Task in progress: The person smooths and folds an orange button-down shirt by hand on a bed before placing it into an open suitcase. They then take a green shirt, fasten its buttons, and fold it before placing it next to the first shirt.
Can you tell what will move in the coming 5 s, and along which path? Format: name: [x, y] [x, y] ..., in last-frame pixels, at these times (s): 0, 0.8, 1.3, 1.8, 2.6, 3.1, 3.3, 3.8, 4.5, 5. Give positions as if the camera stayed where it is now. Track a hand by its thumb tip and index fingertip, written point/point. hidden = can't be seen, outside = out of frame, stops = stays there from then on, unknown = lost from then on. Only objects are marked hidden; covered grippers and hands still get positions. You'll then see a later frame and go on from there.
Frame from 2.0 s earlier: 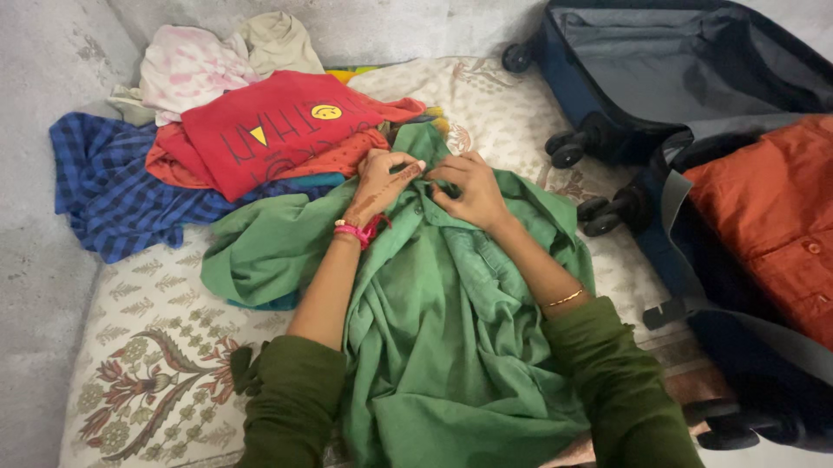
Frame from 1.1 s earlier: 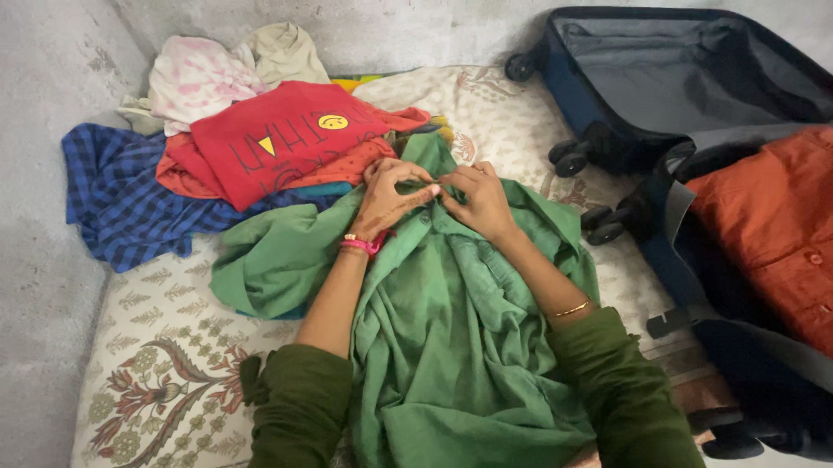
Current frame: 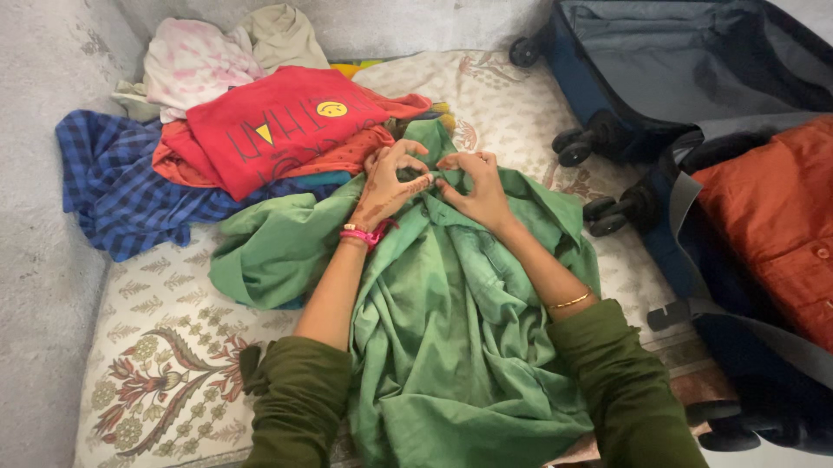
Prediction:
green button-down shirt: [440, 274] [434, 289] [435, 292] [435, 286] stops
left hand: [432, 181]/[423, 154] [408, 193]/[404, 181] [413, 231]/[407, 208] [421, 221]/[410, 204] [423, 220]/[411, 210] [422, 217]/[406, 207] [420, 217]/[409, 208] [427, 219]/[414, 207] [422, 213]/[398, 203] [424, 216]/[404, 203]
right hand: [439, 187]/[443, 165] [435, 222]/[439, 213] [443, 224]/[440, 223] [446, 217]/[451, 216] [439, 228]/[445, 218] [446, 218]/[438, 212] [438, 223]/[437, 215] [434, 225]/[440, 217] [436, 216]/[437, 214] [442, 214]/[444, 215]

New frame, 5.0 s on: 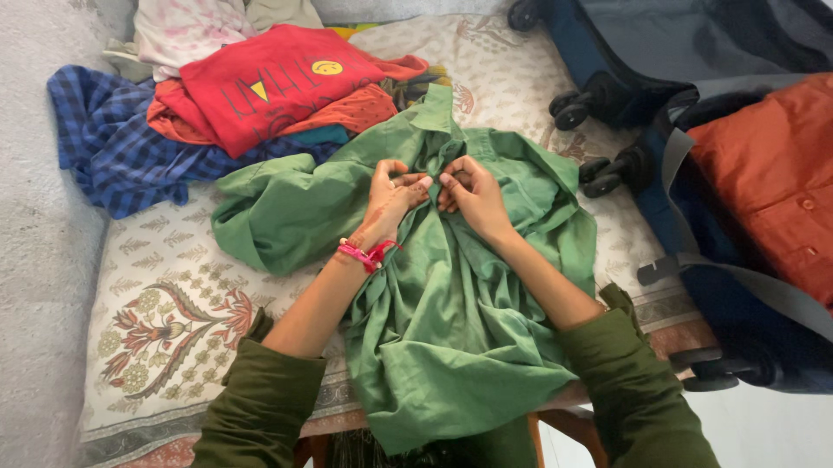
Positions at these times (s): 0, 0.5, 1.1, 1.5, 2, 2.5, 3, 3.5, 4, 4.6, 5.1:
left hand: [425, 180]/[405, 168] [405, 210]/[398, 206] [375, 221]/[376, 211] [393, 252]/[385, 243] [432, 233]/[427, 232] [434, 239]/[432, 232] [439, 244]/[433, 235] [435, 235]/[426, 226] [432, 237]/[431, 234] [427, 233]/[409, 206] [382, 278]/[379, 253]
right hand: [444, 176]/[445, 178] [456, 218]/[461, 203] [469, 217]/[465, 203] [454, 238]/[450, 218] [450, 233]/[453, 214] [450, 243]/[448, 225] [446, 246]/[444, 230] [445, 247]/[447, 228] [440, 253]/[443, 230] [456, 232]/[457, 222] [499, 269]/[499, 258]

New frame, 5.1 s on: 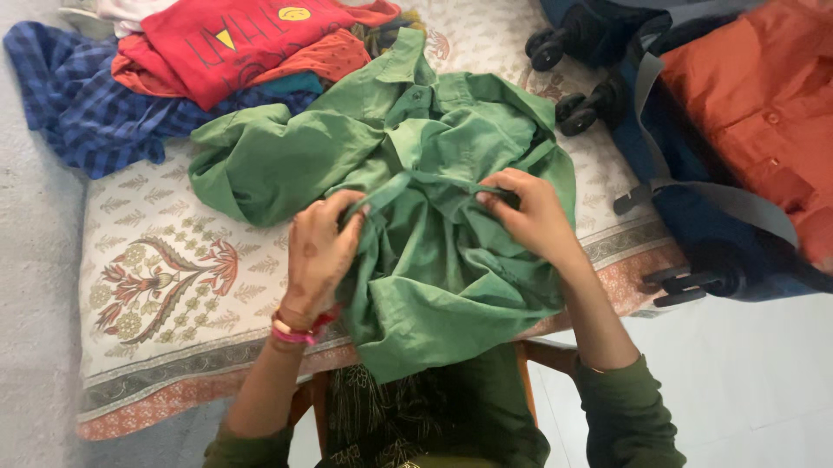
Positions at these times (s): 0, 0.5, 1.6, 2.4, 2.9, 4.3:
green button-down shirt: [416, 182] [420, 184] [444, 191] [438, 194] [439, 194] [428, 193]
left hand: [366, 214]/[361, 191] [370, 239]/[368, 220] [445, 263]/[441, 260] [441, 264]/[438, 260] [442, 266]/[440, 265] [427, 251]/[426, 246]
right hand: [480, 202]/[480, 193] [462, 244]/[464, 231] [456, 267]/[468, 259] [453, 272]/[459, 261] [466, 277]/[458, 264] [441, 271]/[444, 254]

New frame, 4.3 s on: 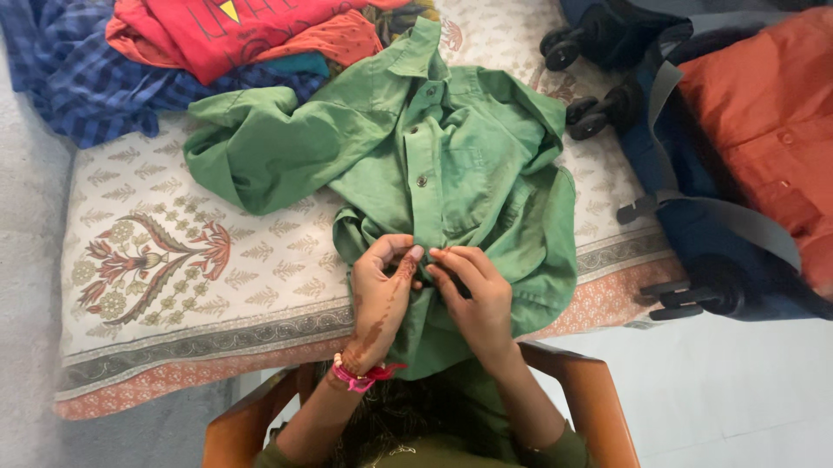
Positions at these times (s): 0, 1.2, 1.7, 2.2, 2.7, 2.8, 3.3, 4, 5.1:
green button-down shirt: [424, 187] [428, 215] [423, 215] [403, 128] [361, 109] [361, 109] [375, 122] [378, 117] [364, 114]
left hand: [419, 247]/[418, 242] [298, 122]/[279, 102] [305, 89]/[290, 83] outside [252, 100]/[229, 66] [252, 156]/[243, 148] [340, 234]/[325, 228] [334, 199]/[280, 177] [237, 165]/[244, 111]
right hand: [432, 269]/[436, 251] [531, 109]/[533, 97] [487, 95]/[494, 81] outside [477, 112]/[478, 89] [492, 132]/[494, 112] [498, 202]/[529, 223] [591, 196]/[590, 181] [560, 231]/[589, 194]

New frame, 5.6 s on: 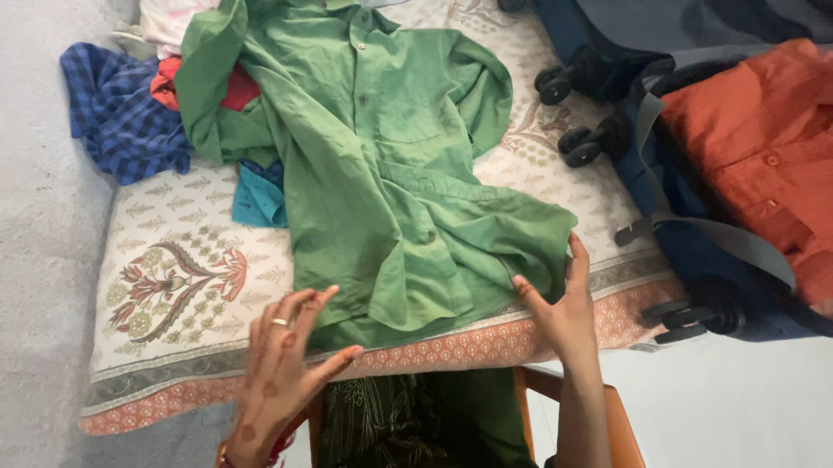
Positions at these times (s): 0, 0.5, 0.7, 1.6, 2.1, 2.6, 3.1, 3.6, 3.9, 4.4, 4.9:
left hand: [358, 345]/[333, 284] [376, 311]/[368, 260] [367, 288]/[370, 265] [358, 303]/[352, 287] [356, 242]/[350, 232] [378, 223]/[372, 212] [377, 217]/[371, 215] [378, 215]/[372, 217] stops
right hand: [517, 276]/[572, 228] [554, 266]/[582, 218] [566, 266]/[591, 221] [537, 237]/[550, 216] [481, 294]/[491, 285] [387, 228]/[408, 217] [388, 231]/[406, 215] [402, 219]/[404, 212] [398, 210]/[396, 210] [392, 211]/[387, 209] [399, 209]/[386, 209]

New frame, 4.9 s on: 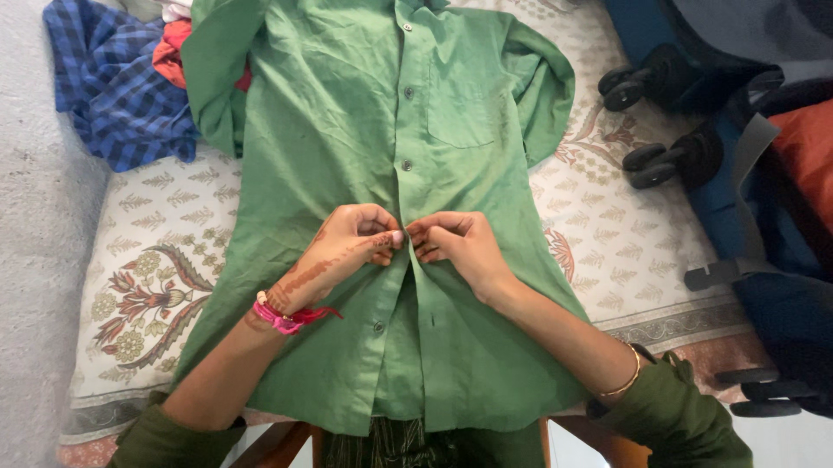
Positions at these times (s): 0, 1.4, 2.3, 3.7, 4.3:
left hand: [401, 234]/[401, 236] [400, 238]/[395, 227] [386, 336]/[377, 326] [419, 334]/[413, 328] [416, 328]/[411, 322]
right hand: [427, 232]/[411, 230] [409, 247]/[415, 239] [416, 329]/[446, 316] [435, 337]/[437, 329] [426, 341]/[432, 331]

